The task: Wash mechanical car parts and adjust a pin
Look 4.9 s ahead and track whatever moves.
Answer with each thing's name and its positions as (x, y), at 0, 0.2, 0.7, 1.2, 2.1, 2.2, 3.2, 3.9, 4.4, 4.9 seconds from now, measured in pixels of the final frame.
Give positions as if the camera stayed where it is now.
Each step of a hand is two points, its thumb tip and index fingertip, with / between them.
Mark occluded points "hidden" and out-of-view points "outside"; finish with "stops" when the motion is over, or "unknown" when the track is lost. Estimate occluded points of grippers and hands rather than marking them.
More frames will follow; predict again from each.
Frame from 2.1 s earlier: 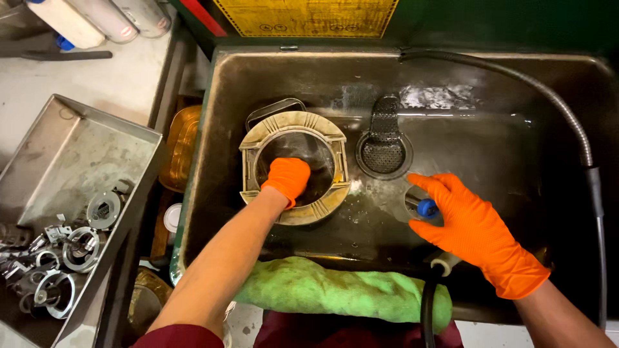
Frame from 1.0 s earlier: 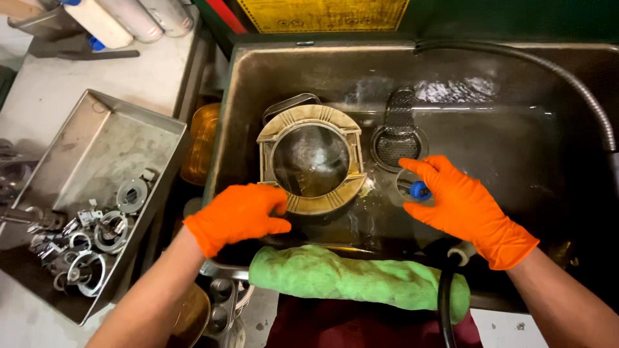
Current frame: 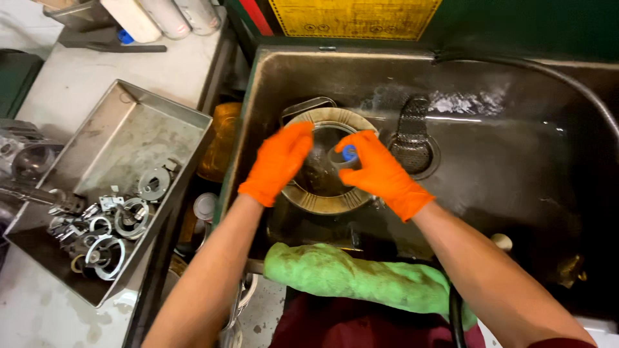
small clear plastic jar: (343, 158) (330, 154) (332, 151) hidden hidden hidden hidden hidden hidden (321, 156)
blue plastic cap: (350, 153) (319, 154) (313, 150) (315, 156) (319, 170) (321, 170) (356, 173) (345, 172) (333, 169) (331, 175)
short steel shaft with gear head: (357, 166) (330, 157) (333, 153) (299, 156) (334, 173) (346, 169) (380, 175) (365, 177) (357, 176) (362, 171)
left hand: (309, 140)/(308, 126) (331, 159)/(332, 133) (318, 139)/(319, 133) (289, 143)/(292, 134) (318, 157)/(330, 155) (332, 159)/(341, 151) (370, 183)/(362, 154) (362, 185)/(357, 153) (351, 180)/(343, 150) (350, 187)/(342, 156)
right hand: (344, 176)/(338, 149) (326, 166)/(325, 138) (331, 166)/(327, 128) (321, 176)/(325, 155) (340, 182)/(332, 175) (356, 176)/(349, 168) (377, 178)/(371, 168) (378, 183)/(369, 173) (373, 190)/(360, 160) (364, 185)/(361, 151)

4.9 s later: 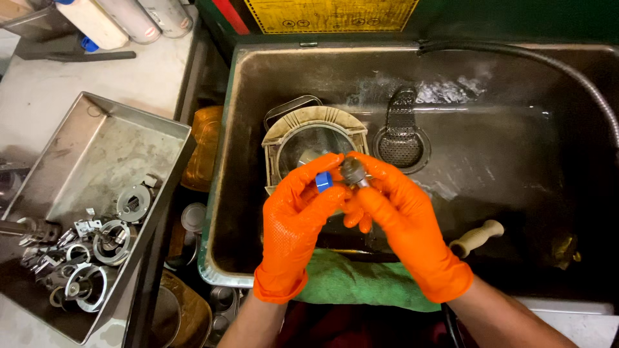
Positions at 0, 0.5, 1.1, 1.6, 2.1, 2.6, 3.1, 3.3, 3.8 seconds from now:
blue plastic cap: (324, 181) (304, 193) (305, 200) (317, 212) (313, 215) (317, 211) (312, 211) (325, 217) (319, 207)
short steel shaft with gear head: (356, 175) (353, 177) (349, 179) (357, 182) (362, 180) (360, 184) (353, 183) (359, 181) (357, 188)
left hand: (346, 193)/(334, 160) (324, 187)/(330, 176) (331, 186)/(337, 181) (343, 197)/(342, 190) (336, 198)/(337, 191) (342, 195)/(344, 188) (333, 194)/(343, 186) (348, 204)/(349, 181) (352, 199)/(353, 180)
right hand: (360, 190)/(353, 152) (365, 190)/(349, 165) (355, 192)/(339, 170) (363, 189)/(346, 176) (367, 184)/(347, 172) (366, 191)/(348, 176) (353, 193)/(345, 173) (359, 194)/(355, 169) (378, 193)/(357, 175)

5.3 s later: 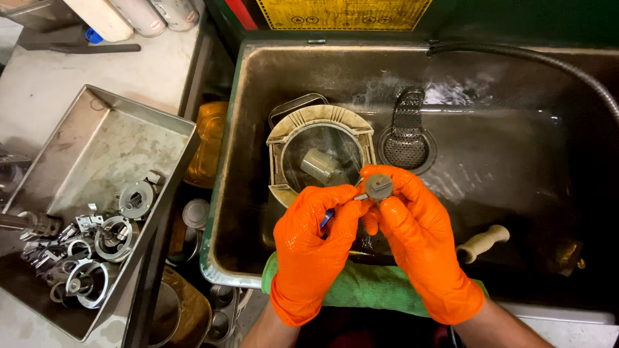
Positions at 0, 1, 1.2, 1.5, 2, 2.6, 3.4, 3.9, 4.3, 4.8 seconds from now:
blue plastic cap: (327, 218) (331, 207) (338, 213) (324, 202) (327, 202) hidden hidden hidden hidden (331, 186)
short steel shaft with gear head: (378, 188) (370, 187) (368, 187) (371, 193) (381, 192) (365, 205) (361, 162) (350, 190) (344, 192) (376, 208)
cream-handled cleaning brush on a hose: (485, 243) (485, 243) (485, 243) (485, 243) (485, 243) (485, 243) (485, 243) (485, 243) (480, 241) (553, 247)
left hand: (349, 201)/(352, 197) (349, 198)/(352, 194) (347, 200)/(351, 194) (355, 199)/(352, 188) (327, 194)/(342, 161) (361, 208)/(371, 180) (355, 167)/(362, 147) (345, 172)/(360, 163) (335, 175)/(353, 162) (374, 183)/(388, 176)
right hand: (390, 204)/(369, 173) (375, 194)/(360, 181) (377, 195)/(355, 182) (379, 189)/(358, 181) (385, 175)/(358, 181) (366, 201)/(351, 208) (363, 170)/(360, 149) (459, 204)/(448, 188) (486, 245)/(490, 232) (434, 204)/(425, 193)

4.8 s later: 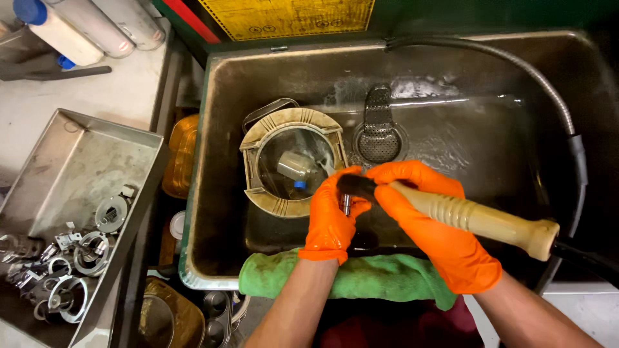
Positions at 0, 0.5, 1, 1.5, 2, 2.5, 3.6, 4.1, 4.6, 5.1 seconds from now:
short steel shaft with gear head: (346, 202) (347, 198) (348, 200) (345, 180) (353, 189) (347, 201) (353, 188) (355, 194) (363, 208) (361, 214)
cream-handled cleaning brush on a hose: (455, 213) (454, 230) (452, 242) (448, 243) (448, 261) (430, 262) (417, 288) (431, 236) (418, 194) (418, 194)
left hand: (342, 178)/(356, 170) (338, 176)/(357, 168) (340, 171)/(358, 166) (334, 171)/(346, 164) (342, 172)/(354, 162) (344, 169)/(357, 164) (343, 175)/(364, 167) (342, 173)/(371, 164) (355, 183)/(373, 162) (354, 197)/(363, 162)
right hand: (386, 190)/(376, 180) (387, 197)/(382, 190) (386, 208)/(382, 196) (379, 212)/(373, 206) (384, 223)/(378, 210) (369, 222)/(368, 211) (365, 253)/(360, 236) (452, 229)/(429, 209) (379, 199)/(364, 182) (370, 218)/(354, 198)

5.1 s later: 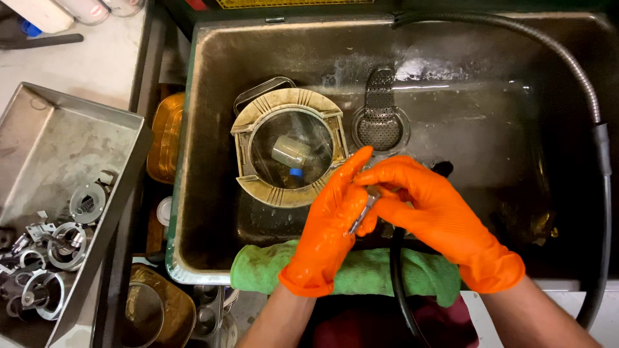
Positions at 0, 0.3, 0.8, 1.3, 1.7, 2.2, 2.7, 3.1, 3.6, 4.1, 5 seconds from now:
short steel shaft with gear head: (365, 208) (377, 218) (348, 214) (342, 211) (342, 213) (325, 208) (330, 200) (340, 209) (311, 223) (254, 216) (287, 230)
left hand: (360, 191)/(368, 151) (383, 227)/(360, 165) (338, 192)/(358, 174) (322, 193)/(324, 158) (330, 192)/(331, 159) (313, 187)/(331, 156) (316, 177)/(325, 147) (334, 189)/(322, 148) (298, 201)/(308, 164) (237, 210)/(257, 190) (283, 218)/(288, 203)
right hand: (374, 213)/(358, 191) (385, 224)/(352, 201) (397, 197)/(385, 176) (377, 161)/(336, 173) (357, 198)/(343, 191) (346, 200)/(333, 196) (340, 186)/(324, 177) (355, 211)/(333, 182) (340, 204)/(322, 203) (330, 177)/(317, 161) (290, 214)/(268, 208)

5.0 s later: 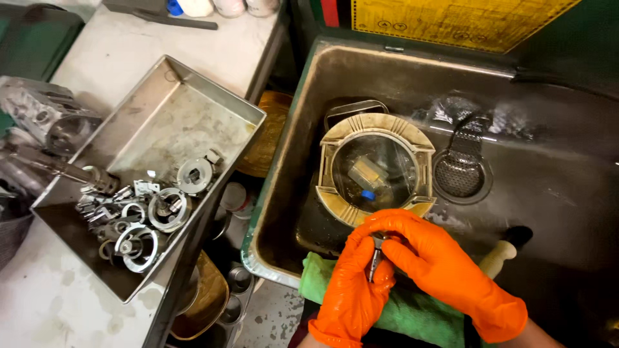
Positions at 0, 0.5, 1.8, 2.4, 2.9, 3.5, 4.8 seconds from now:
short steel shaft with gear head: (375, 255) (375, 245) (443, 247) (431, 258) (429, 258) (410, 253) (411, 248)
left hand: (369, 242)/(375, 227) (367, 229)/(373, 212) (421, 229)/(435, 212) (424, 246)/(440, 224) (421, 244)/(424, 207) (403, 238)/(415, 219) (416, 251)/(419, 231)
right hand: (389, 242)/(365, 230) (384, 240)/(365, 224) (474, 266)/(455, 228) (494, 242)/(462, 240) (429, 237)/(413, 230) (463, 236)/(448, 221) (455, 274)/(436, 230)

